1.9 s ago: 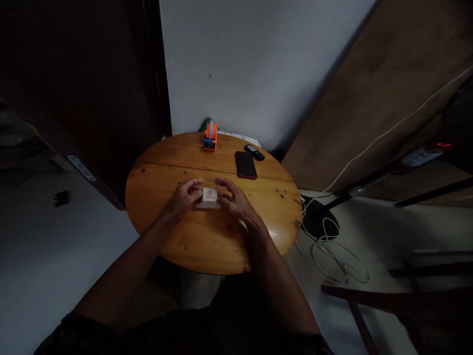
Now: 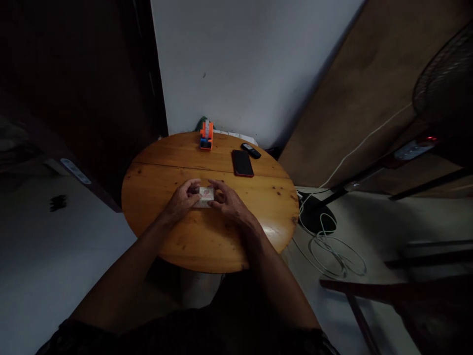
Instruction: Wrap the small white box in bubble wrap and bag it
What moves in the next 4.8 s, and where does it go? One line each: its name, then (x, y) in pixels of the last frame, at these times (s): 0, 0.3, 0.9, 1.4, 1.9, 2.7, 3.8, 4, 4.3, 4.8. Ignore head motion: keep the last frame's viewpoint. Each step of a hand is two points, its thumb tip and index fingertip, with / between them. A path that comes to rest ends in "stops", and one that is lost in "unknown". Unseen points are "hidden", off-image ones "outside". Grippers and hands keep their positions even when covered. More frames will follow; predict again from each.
bubble wrap sheet: (205, 198) (206, 198) (206, 199) (206, 199) (208, 199) (212, 198) (214, 191) (215, 195) (211, 196) (209, 197)
left hand: (202, 196)/(201, 182) (199, 192)/(198, 179) (199, 192)/(197, 180) (200, 193)/(199, 181) (205, 194)/(201, 181) (210, 203)/(205, 179) (213, 209)/(210, 179) (213, 206)/(213, 187) (210, 198)/(210, 188) (205, 196)/(207, 184)
right hand: (211, 203)/(207, 181) (217, 193)/(211, 183) (213, 187)/(210, 185) (207, 194)/(206, 192) (210, 180)/(211, 182) (218, 178)/(217, 171) (224, 170)/(224, 170) (224, 170)/(225, 170) (219, 182)/(220, 172) (221, 177)/(223, 170)

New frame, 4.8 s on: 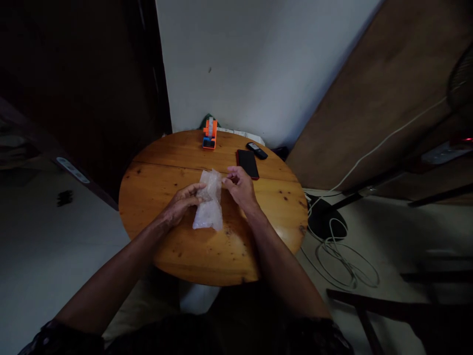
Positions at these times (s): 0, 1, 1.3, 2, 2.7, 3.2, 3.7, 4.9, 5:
bubble wrap sheet: (209, 200) (213, 190) (211, 189) (209, 190) (213, 192) (206, 198) (203, 202) stops
left hand: (204, 200)/(207, 187) (207, 197)/(202, 183) (190, 187)/(190, 188) (180, 187)/(180, 176) (190, 204)/(198, 202) (194, 203)/(197, 201) (209, 248)/(213, 249) (213, 235)/(216, 236) (213, 235)/(218, 234)
right hand: (222, 179)/(225, 172) (227, 178)/(227, 182) (229, 178)/(226, 178) (232, 181)/(233, 172) (232, 180)/(233, 170) (233, 181)/(233, 170) (232, 181)/(232, 170) (235, 182)/(234, 173) (235, 181)/(235, 173)

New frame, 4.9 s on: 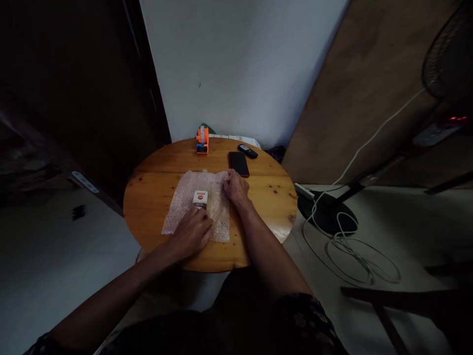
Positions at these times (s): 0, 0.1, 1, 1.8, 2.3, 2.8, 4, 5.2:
small white box with red logo: (200, 199) (200, 199) (198, 199) (222, 195) (241, 191) (241, 191) (241, 191) (228, 186)
left hand: (207, 229)/(211, 230) (207, 229)/(213, 228) (209, 230)/(214, 224) (210, 229)/(215, 225) (212, 230)/(216, 226) (213, 229)/(219, 225) (212, 229)/(215, 226) (214, 232)/(218, 222)
right hand: (226, 180)/(226, 173) (227, 180)/(226, 173) (205, 204)/(200, 189) (232, 186)/(232, 178) (213, 170)/(220, 172) (205, 168)/(205, 171) (211, 197)/(208, 195) (231, 193)/(236, 179)

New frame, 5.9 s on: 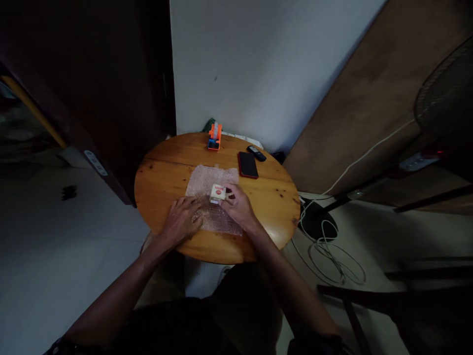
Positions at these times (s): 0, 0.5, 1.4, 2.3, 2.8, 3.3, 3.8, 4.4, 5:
bubble wrap sheet: (213, 198) (213, 198) (213, 193) (214, 184) (216, 184) (217, 188) stops
left hand: (199, 215)/(203, 205) (199, 214)/(203, 205) (200, 219)/(206, 216) (209, 193)/(205, 195) (216, 193)/(207, 193) (212, 194)/(206, 193) (212, 194)/(212, 193) (214, 198)/(213, 194) (217, 198)/(211, 198)
right hand: (221, 201)/(221, 185) (218, 203)/(218, 187) (224, 230)/(219, 219) (232, 206)/(228, 202) (234, 206)/(229, 207) (233, 200)/(233, 206) stops

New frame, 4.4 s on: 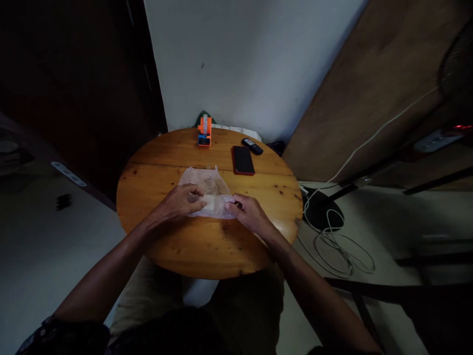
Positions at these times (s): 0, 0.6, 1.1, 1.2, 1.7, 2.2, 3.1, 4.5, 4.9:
bubble wrap sheet: (208, 193) (208, 194) (212, 196) (213, 197) (212, 197) (210, 196) (200, 192) (210, 196) (216, 201)
left hand: (204, 203)/(203, 198) (207, 203)/(201, 202) (207, 206)/(206, 198) (208, 205)/(206, 198) (208, 206)/(209, 198) (209, 205)/(210, 197) (177, 197)/(180, 192) (201, 206)/(205, 213) (203, 206)/(207, 207)
right hand: (227, 204)/(233, 211) (227, 205)/(229, 211) (227, 208)/(232, 216) (228, 209)/(233, 217) (230, 213)/(233, 220) (230, 213)/(227, 202) (201, 210)/(197, 206) (216, 204)/(206, 191) (208, 188)/(198, 186)

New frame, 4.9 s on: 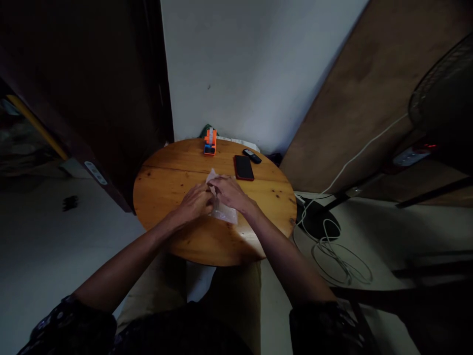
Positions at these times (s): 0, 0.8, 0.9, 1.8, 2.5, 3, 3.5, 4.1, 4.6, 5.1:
bubble wrap sheet: (221, 201) (221, 197) (221, 198) (217, 196) (215, 193) (216, 196) (216, 193) stops
left hand: (210, 205)/(213, 206) (211, 206)/(215, 207) (211, 206)/(214, 208) (213, 206)/(223, 189) (212, 203)/(215, 195) (211, 205)/(216, 198) (211, 207)/(222, 195) (210, 209)/(224, 198) (210, 209)/(222, 199) (209, 207)/(219, 198)
right hand: (215, 189)/(205, 188) (230, 208)/(234, 198) unknown

